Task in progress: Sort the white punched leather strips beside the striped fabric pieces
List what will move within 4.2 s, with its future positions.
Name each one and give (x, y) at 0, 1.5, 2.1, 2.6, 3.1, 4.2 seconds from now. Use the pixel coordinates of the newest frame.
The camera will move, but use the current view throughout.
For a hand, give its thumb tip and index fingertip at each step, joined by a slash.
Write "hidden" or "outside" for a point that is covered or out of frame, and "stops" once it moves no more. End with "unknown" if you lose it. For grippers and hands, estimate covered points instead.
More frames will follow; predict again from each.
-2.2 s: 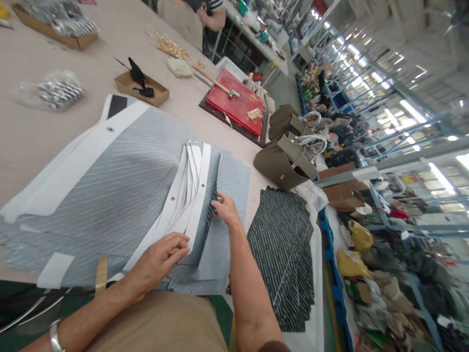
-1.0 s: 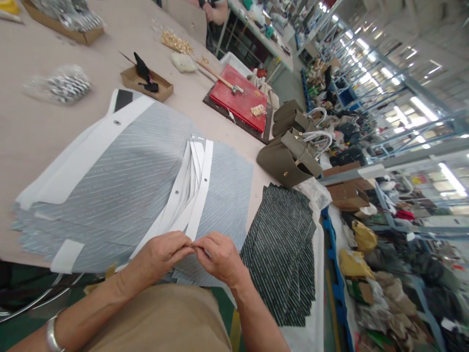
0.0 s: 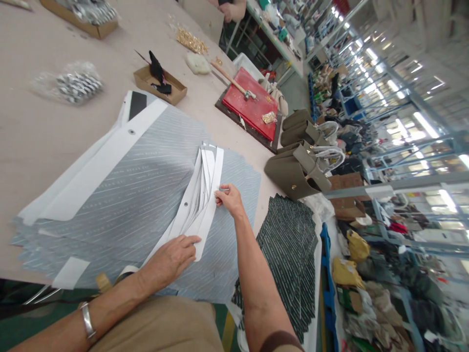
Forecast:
striped fabric piece with white strip: (229, 225) (278, 260) (282, 261) (282, 261) (282, 261) hidden
long tan tape backing strip: (103, 282) (117, 307) (120, 309) (129, 291) (127, 281) hidden
left hand: (194, 255)/(191, 265) (207, 271)/(193, 275) (208, 277)/(199, 274) (205, 253)/(204, 257) (199, 249)/(197, 255) (219, 283)/(203, 283)
right hand: (214, 191)/(219, 187) (300, 260)/(304, 255) (212, 274)/(208, 275) (227, 209)/(225, 211) (218, 203)/(223, 199) unknown

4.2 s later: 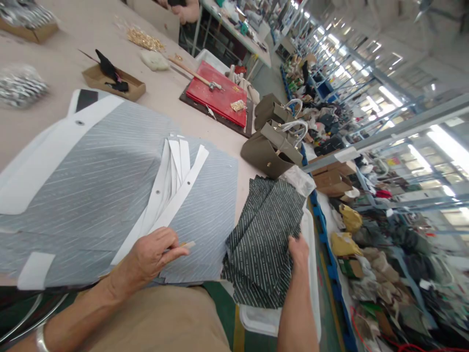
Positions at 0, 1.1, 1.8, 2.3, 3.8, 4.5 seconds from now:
striped fabric piece with white strip: (204, 213) (204, 213) (203, 218) (207, 213) (270, 234) (270, 234)
long tan tape backing strip: hidden (86, 268) (71, 280) (96, 270) hidden (104, 246)
left hand: (186, 248)/(173, 253) (160, 221)/(163, 227) (143, 202)/(146, 210) (174, 236)/(175, 245) (184, 229)/(183, 236) (177, 227)/(172, 236)

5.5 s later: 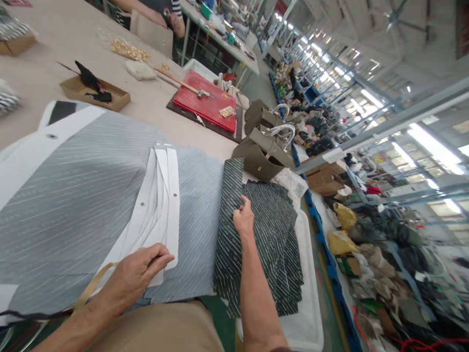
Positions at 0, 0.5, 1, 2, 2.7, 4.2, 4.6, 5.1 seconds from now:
striped fabric piece with white strip: (232, 230) (254, 241) (254, 241) (254, 241) (254, 241) hidden hidden hidden
striped fabric piece with white strip: (195, 217) (195, 217) (195, 217) (195, 217) (192, 220) (256, 240) stops
long tan tape backing strip: (97, 282) (98, 282) (68, 296) (50, 300) (52, 302) (79, 288) (69, 288) (64, 288)
left hand: (171, 257)/(163, 267) (184, 269)/(164, 272) (164, 262)/(159, 261) (149, 249)/(149, 258) (149, 251)/(151, 258) (162, 253)/(161, 260) (157, 247)/(156, 256) (154, 247)/(154, 257)
right hand: (238, 212)/(240, 198) (264, 234)/(266, 225) (169, 260)/(164, 263) (171, 195)/(178, 191) (164, 208)/(177, 192) (172, 247)/(167, 250) (189, 195)/(188, 197) (183, 196)/(193, 193)

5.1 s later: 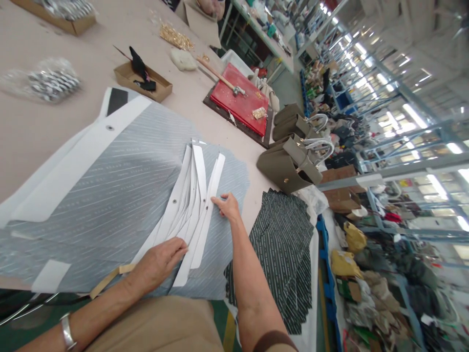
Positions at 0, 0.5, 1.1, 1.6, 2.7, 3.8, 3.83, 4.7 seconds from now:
striped fabric piece with white strip: (224, 223) (223, 224) (278, 241) (278, 257) (278, 257) hidden hidden hidden
striped fabric piece with white strip: hidden hidden (235, 242) (235, 242) (217, 227) (274, 254) (274, 255) (278, 257)
long tan tape backing strip: (113, 276) (111, 281) (123, 287) (134, 286) (108, 275) (114, 299) (115, 300) (110, 297)
left hand: (187, 249)/(184, 257) (188, 251)/(186, 257) (196, 256)/(182, 263) (209, 275)/(190, 276) (187, 249)/(183, 257) (198, 274)/(184, 279) (199, 276)/(184, 281) (192, 269)/(192, 269)
right hand: (212, 198)/(220, 195) (207, 217)/(215, 198) (296, 253)/(300, 240) (216, 271)/(210, 263) (207, 206)/(210, 204) (288, 253)/(292, 244) (292, 256)/(297, 248) (199, 267)/(193, 270)

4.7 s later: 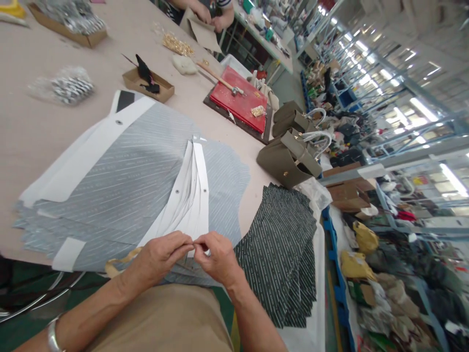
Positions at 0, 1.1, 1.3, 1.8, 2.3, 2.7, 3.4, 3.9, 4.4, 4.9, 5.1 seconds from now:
striped fabric piece with white strip: (222, 203) (222, 203) (219, 209) (224, 212) (253, 231) (276, 246) stops
long tan tape backing strip: (117, 264) (99, 260) (100, 262) (109, 269) (131, 270) (132, 271) (118, 260) (107, 258) stops
left hand: (191, 246)/(191, 248) (179, 235)/(186, 234) (180, 236)/(186, 230) (187, 241)/(188, 241) (204, 247)/(199, 251) (206, 249)/(194, 256) (185, 245)/(183, 251) (179, 240)/(172, 251) (176, 238)/(171, 249) stops
right hand: (198, 246)/(192, 248) (202, 196)/(211, 188) (200, 203)/(207, 188) (213, 201)/(213, 187) unknown

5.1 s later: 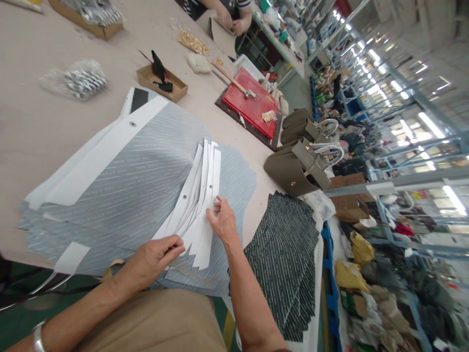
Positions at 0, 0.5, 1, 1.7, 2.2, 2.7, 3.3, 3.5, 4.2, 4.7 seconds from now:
striped fabric piece with white strip: (227, 220) (229, 222) (229, 225) (229, 223) (229, 220) (281, 249) (280, 259) stops
long tan tape backing strip: (113, 267) (95, 269) (96, 274) (97, 279) (100, 282) (116, 290) (103, 293) (93, 292) (81, 282) (83, 279)
left hand: (184, 247)/(178, 256) (97, 203)/(96, 208) unknown
right hand: (210, 208)/(217, 197) (215, 210)/(219, 196) (212, 212)/(219, 195) (212, 209)/(216, 199) (222, 203)/(218, 204) (308, 252)/(307, 247) (217, 264)/(215, 245) (213, 260)/(216, 232) (201, 248)/(195, 240) (211, 225)/(208, 226)

